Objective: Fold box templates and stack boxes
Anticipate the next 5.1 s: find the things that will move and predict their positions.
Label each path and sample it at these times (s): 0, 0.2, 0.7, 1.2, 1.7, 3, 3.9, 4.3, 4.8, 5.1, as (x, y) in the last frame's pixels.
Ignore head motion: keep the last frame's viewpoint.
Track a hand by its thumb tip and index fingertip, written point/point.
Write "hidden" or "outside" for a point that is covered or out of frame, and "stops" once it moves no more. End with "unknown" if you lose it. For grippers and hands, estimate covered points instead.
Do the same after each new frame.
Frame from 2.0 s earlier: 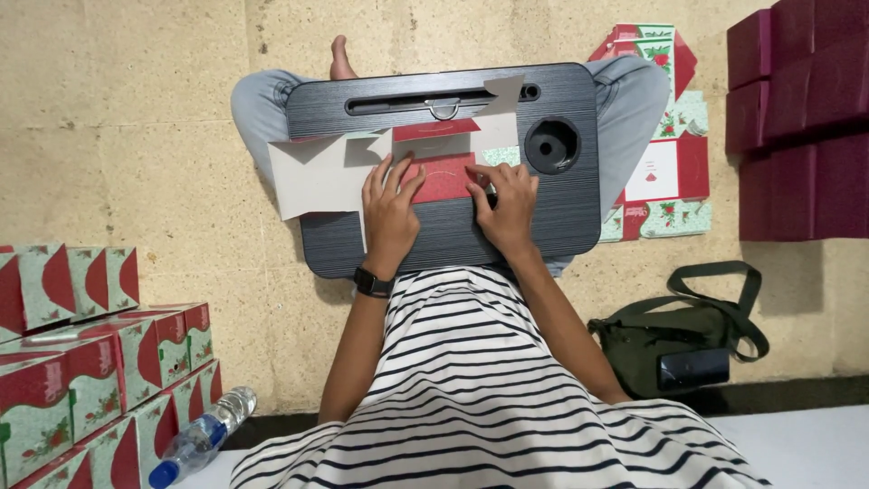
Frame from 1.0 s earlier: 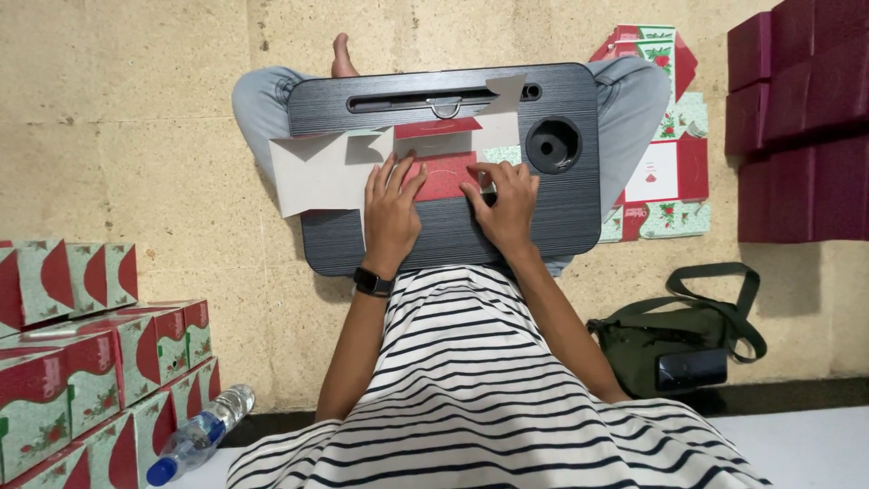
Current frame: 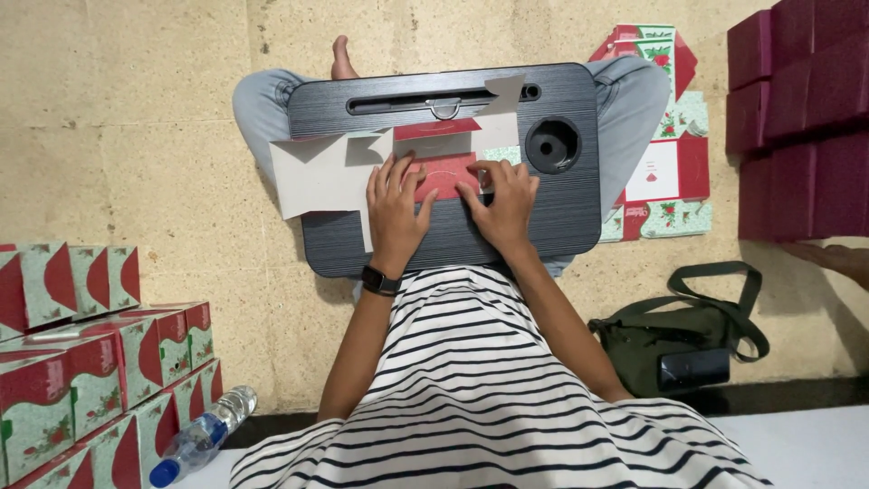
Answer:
red and green cardboard gift box template: (425, 162) (426, 161) (425, 160) (425, 160) (426, 161) (425, 159) (421, 166) (428, 177) (445, 182) (445, 181)
left hand: (437, 191)/(425, 173) (429, 186)/(426, 174) (406, 195)/(425, 172) (402, 205)/(426, 172) (401, 204)/(425, 170) (428, 187)/(424, 171) (433, 196)/(423, 171) (434, 226)/(428, 192) (396, 246)/(394, 235) (401, 254)/(393, 234)
right hand: (455, 187)/(472, 171) (459, 186)/(472, 172) (463, 186)/(472, 174) (468, 182)/(471, 174) (464, 183)/(471, 173) (467, 177)/(489, 163) (467, 195)/(480, 173) (488, 194)/(500, 178) (501, 196)/(518, 179) (463, 208)/(447, 200)

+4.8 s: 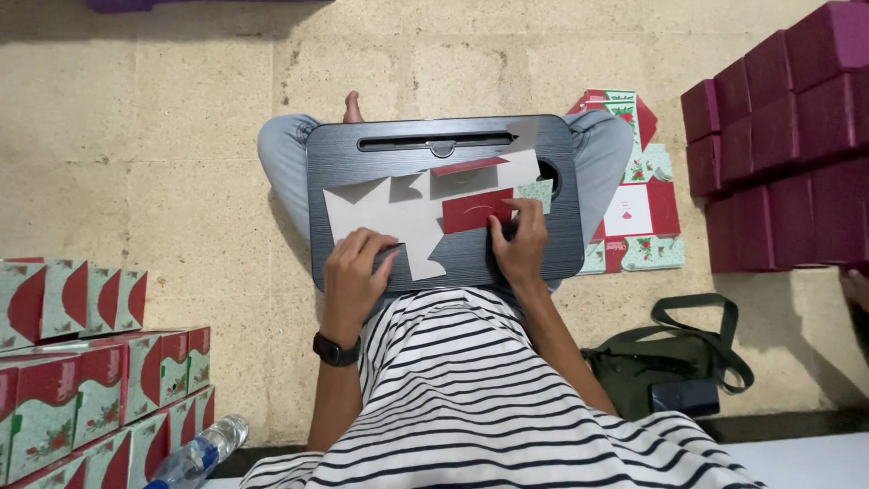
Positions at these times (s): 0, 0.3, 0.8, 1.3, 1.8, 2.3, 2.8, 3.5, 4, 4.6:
left hand: (399, 254)/(398, 243) (402, 266)/(396, 248) (408, 273)/(415, 235) (417, 245)/(416, 233) (401, 227)/(396, 215) (423, 223)/(405, 226) stops
right hand: (491, 216)/(505, 201) (458, 225)/(444, 217) (446, 229)/(441, 220) (440, 236)/(437, 224) (441, 226)/(446, 228) (441, 226)/(441, 218) (441, 227)/(435, 217) stops

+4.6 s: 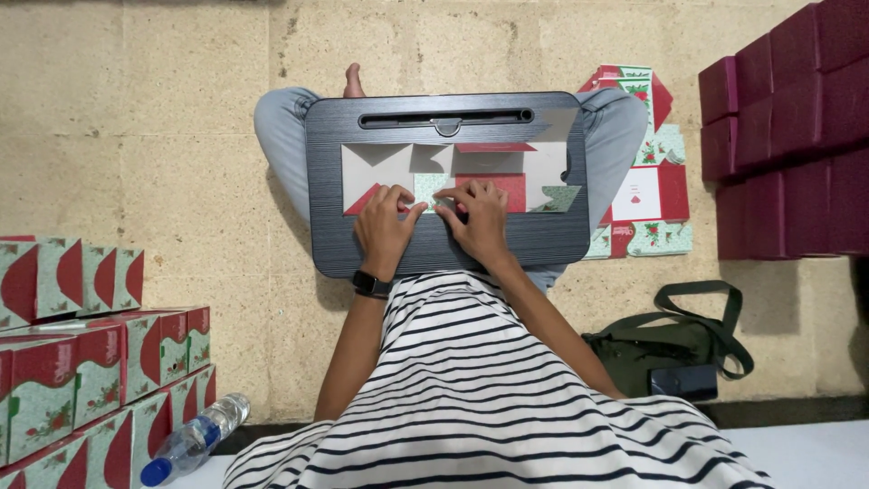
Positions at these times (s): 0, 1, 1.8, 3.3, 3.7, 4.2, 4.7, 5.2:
red and green cardboard gift box template: (459, 177) (464, 172) (465, 171) (467, 171) (468, 169) (469, 173) (431, 192) (428, 199)
left hand: (428, 206)/(411, 206) (395, 211)/(383, 207) (415, 202)/(382, 205) (362, 186)/(356, 182) (349, 189)/(345, 174) (476, 216)/(461, 183) (437, 214)/(438, 222) (440, 223)/(434, 234)
right hand: (439, 209)/(436, 197) (444, 203)/(447, 195) (445, 201)/(447, 195) (445, 201)/(449, 194) (457, 206)/(459, 197) (574, 198)/(592, 178) (509, 215)/(511, 212) (500, 212)/(508, 203)

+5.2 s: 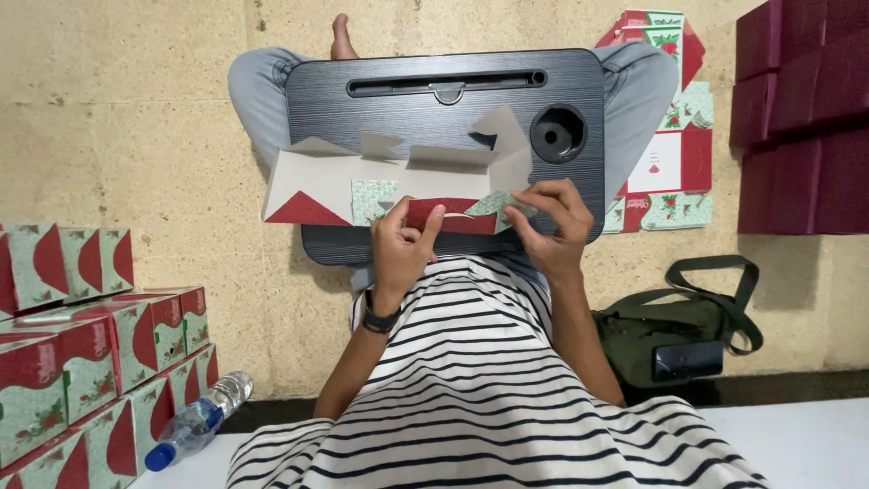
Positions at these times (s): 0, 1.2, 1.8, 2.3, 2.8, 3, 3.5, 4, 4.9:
red and green cardboard gift box template: (424, 187) (424, 197) (427, 202) (434, 203) (443, 212) (443, 213) (450, 213) (456, 217) (461, 217)
left hand: (437, 215)/(431, 226) (451, 222)/(443, 228) (395, 211)/(362, 176) (413, 212)/(389, 176) (445, 226)/(414, 187) (446, 224)/(417, 190) (453, 228)/(430, 190) (429, 215)/(440, 203) (449, 226)/(450, 205)
right hand: (506, 202)/(515, 192) (490, 221)/(484, 211) (501, 215)/(497, 208) (505, 201)/(500, 193) (490, 216)/(483, 207) stops

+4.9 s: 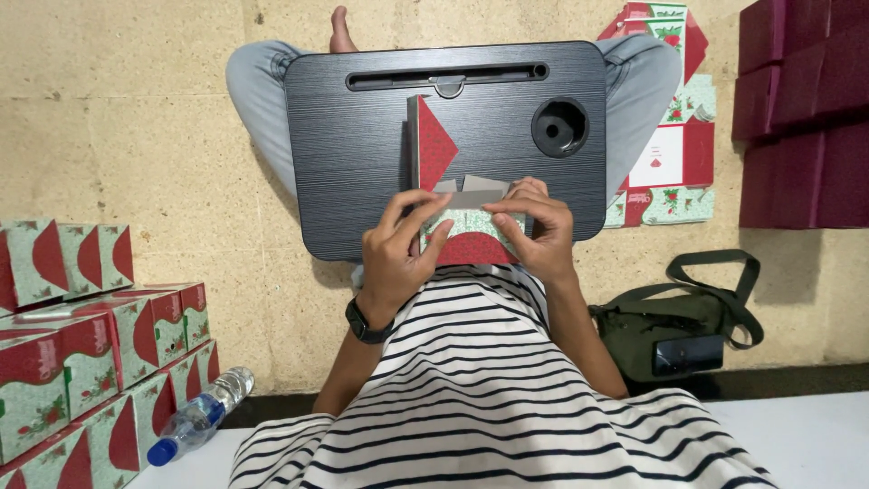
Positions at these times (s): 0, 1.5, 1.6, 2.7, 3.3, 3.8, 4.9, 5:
red and green cardboard gift box template: (463, 212) (467, 222) (470, 226) (483, 202) (479, 220) (480, 220) (474, 219) (472, 218)
left hand: (451, 221)/(451, 200) (423, 277)/(429, 206) (424, 282)/(434, 211) (465, 236)/(460, 232) (457, 235)/(459, 232) (459, 234)/(455, 233) (452, 228)/(448, 194) (454, 228)/(450, 194)
right hand: (492, 214)/(485, 206) (523, 255)/(527, 238) (518, 255)/(517, 230) (498, 232)/(493, 218) (498, 222)/(514, 211) (496, 226)/(509, 212) (490, 221)/(486, 203) (485, 225)/(480, 209)

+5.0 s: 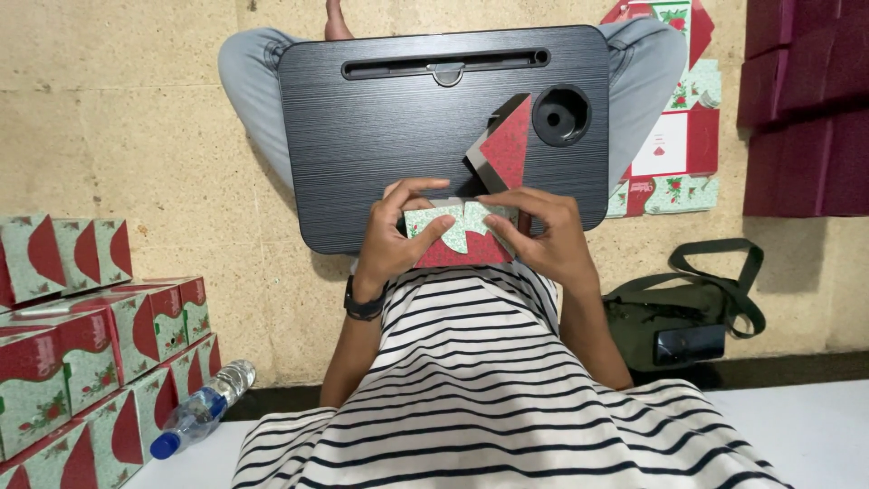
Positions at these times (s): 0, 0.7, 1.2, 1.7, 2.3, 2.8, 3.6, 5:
red and green cardboard gift box template: (471, 211) (471, 211) (473, 207) (474, 208) (473, 207) (474, 207) (474, 207) (453, 140)
left hand: (452, 221)/(448, 186) (447, 221)/(450, 208) (459, 226)/(445, 196) (454, 220)/(445, 196) (428, 200)/(428, 193) (444, 210)/(444, 208) (440, 302)/(427, 183) (488, 240)/(490, 213)
right hand: (484, 217)/(479, 201) (480, 218)/(474, 208) (481, 217)/(477, 205) (482, 220)/(475, 212) (483, 218)/(477, 206) (484, 218)/(478, 208) (485, 214)/(479, 202) (485, 190)/(494, 162)

